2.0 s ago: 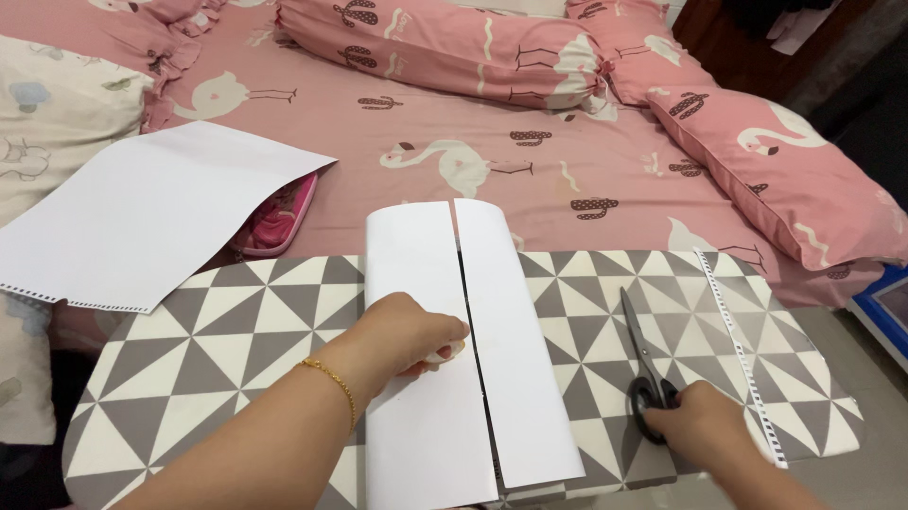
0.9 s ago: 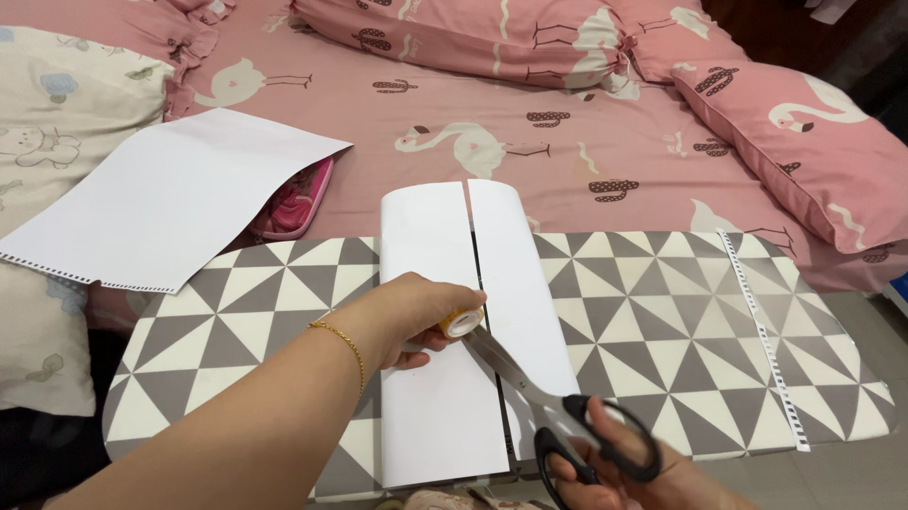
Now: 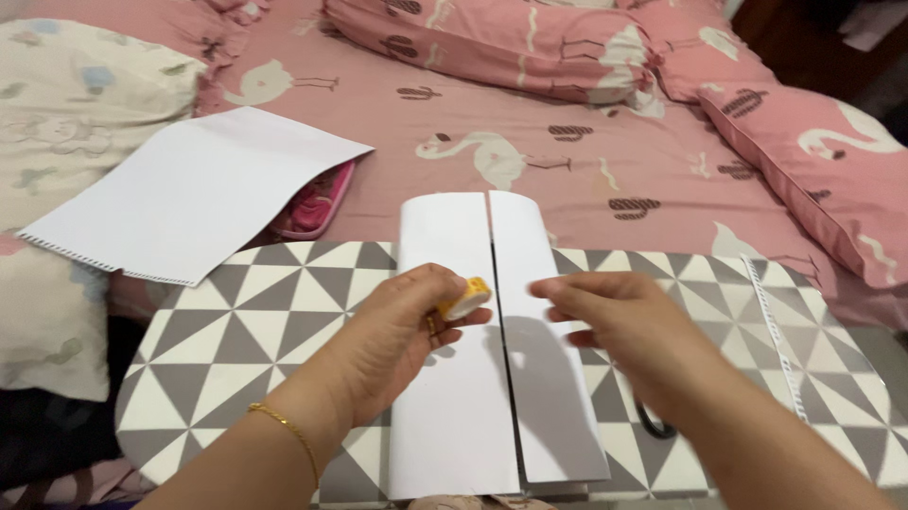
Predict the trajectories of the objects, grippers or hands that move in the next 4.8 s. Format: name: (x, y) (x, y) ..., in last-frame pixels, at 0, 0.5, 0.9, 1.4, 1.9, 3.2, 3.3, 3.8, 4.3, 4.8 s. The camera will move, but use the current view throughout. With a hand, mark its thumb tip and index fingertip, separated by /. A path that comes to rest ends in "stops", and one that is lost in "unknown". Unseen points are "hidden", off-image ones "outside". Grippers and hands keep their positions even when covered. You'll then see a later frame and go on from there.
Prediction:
black-handled scissors: (647, 399) (647, 399) (647, 399) (647, 399) (647, 399) (647, 399) (647, 399) (647, 399) (642, 368) (656, 369)
small yellow tape roll: (465, 299) (479, 307) (537, 308) (590, 308) (541, 289) (467, 261) (468, 261) (476, 262) (463, 258) (468, 249)
left hand: (454, 277)/(469, 291) (471, 298)/(472, 314) (501, 306)/(482, 335) (479, 303)/(464, 312) (454, 315)/(443, 271) (478, 249)/(453, 263) (477, 249)/(454, 262) (482, 250)/(455, 266) (468, 251)/(450, 263) (481, 234)/(475, 250)
right hand: (556, 292)/(545, 303) (505, 304)/(498, 312) (513, 302)/(511, 314) (608, 278)/(603, 284) (557, 262)/(542, 273) (497, 258)/(498, 265) (496, 259)/(499, 265) (483, 262)/(501, 274) (664, 391)/(693, 399) (664, 416)/(674, 430)

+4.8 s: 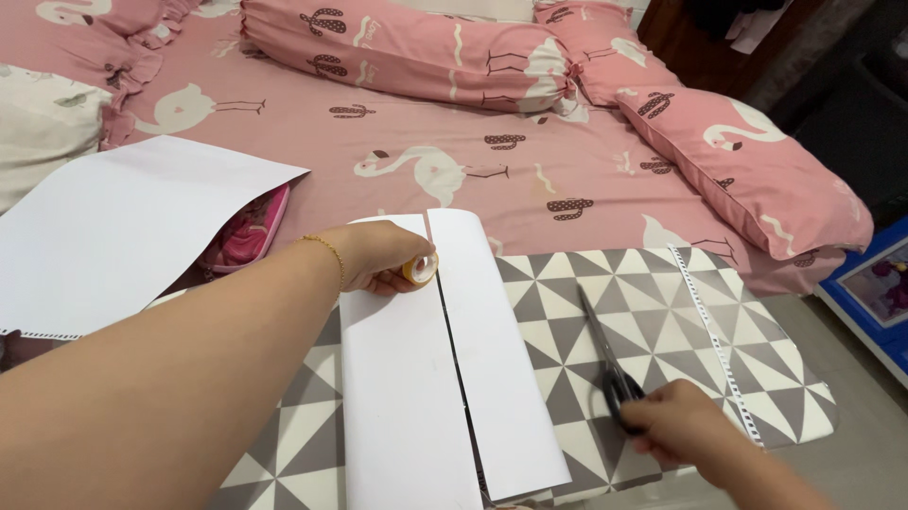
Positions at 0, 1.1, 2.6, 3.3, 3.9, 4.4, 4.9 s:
black-handled scissors: (611, 368) (495, 341) hidden (598, 370) stops
small yellow tape roll: (420, 268) (422, 266) (405, 245) (430, 241) (437, 245) (437, 243) (442, 256)
left hand: (432, 251)/(427, 268) (431, 243)/(427, 270) (410, 270)/(409, 254) (437, 267)/(436, 255) (440, 273)/(440, 259) (438, 273)/(439, 257) (439, 284)/(451, 260)
right hand: (624, 411)/(634, 423) (536, 322)/(511, 387) (467, 243)/(444, 231) (472, 240)/(463, 221) (477, 250)/(473, 237) (461, 258)/(464, 229) (468, 266)/(466, 250)

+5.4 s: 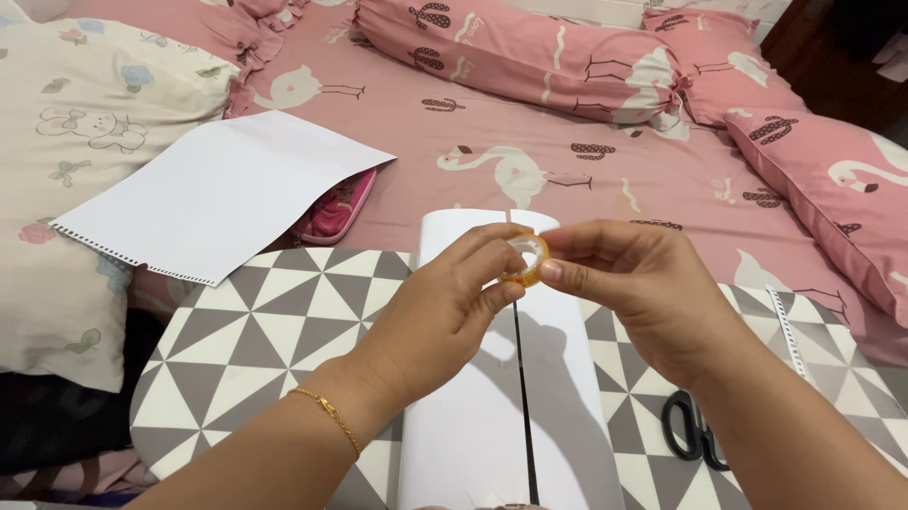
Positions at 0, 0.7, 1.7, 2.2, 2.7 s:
small yellow tape roll: (524, 261) (540, 274) (607, 344) (599, 339) (599, 339)
white paper-wrapped package: (508, 363) (508, 363) (508, 363) (508, 363) (506, 338)
left hand: (519, 286)/(525, 272) (546, 292)/(529, 292) (459, 351)/(454, 310) (453, 311)/(422, 261) (446, 264)/(414, 239)
right hand: (555, 271)/(543, 246) (566, 251)/(561, 259) (626, 346)/(632, 352) (656, 310)/(657, 316) (555, 269)/(556, 252)

